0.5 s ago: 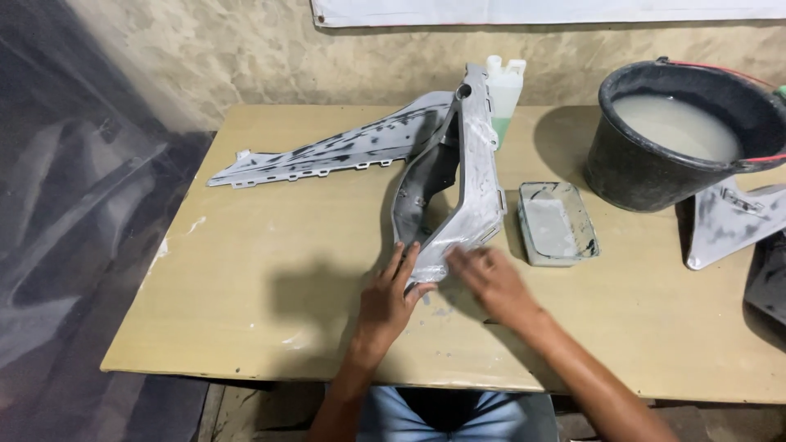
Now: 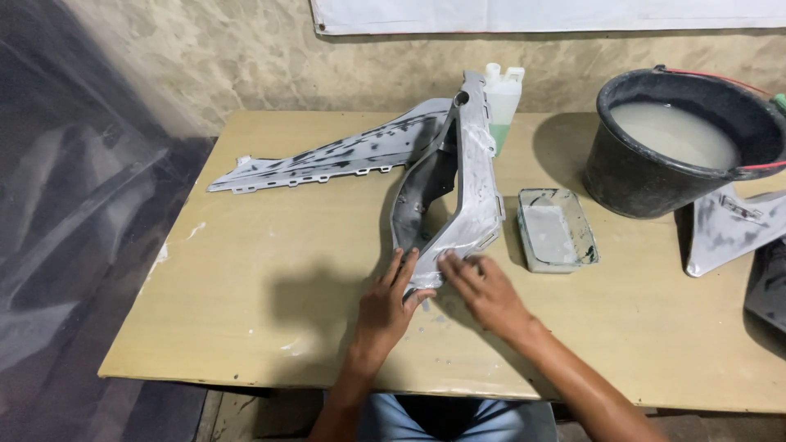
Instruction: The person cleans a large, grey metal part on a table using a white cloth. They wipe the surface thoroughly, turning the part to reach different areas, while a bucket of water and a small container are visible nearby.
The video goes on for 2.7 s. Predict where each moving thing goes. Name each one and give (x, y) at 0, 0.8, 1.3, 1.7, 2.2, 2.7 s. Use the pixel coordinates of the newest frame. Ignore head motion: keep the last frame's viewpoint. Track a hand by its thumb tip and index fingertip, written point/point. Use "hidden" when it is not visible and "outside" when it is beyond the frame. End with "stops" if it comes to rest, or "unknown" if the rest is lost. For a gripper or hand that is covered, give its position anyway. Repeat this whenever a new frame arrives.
right hand: (460, 280)/(440, 262) (470, 267)/(453, 250) (448, 283)/(429, 267) (450, 279)/(434, 266) (479, 252)/(462, 240) (475, 247)/(454, 237)

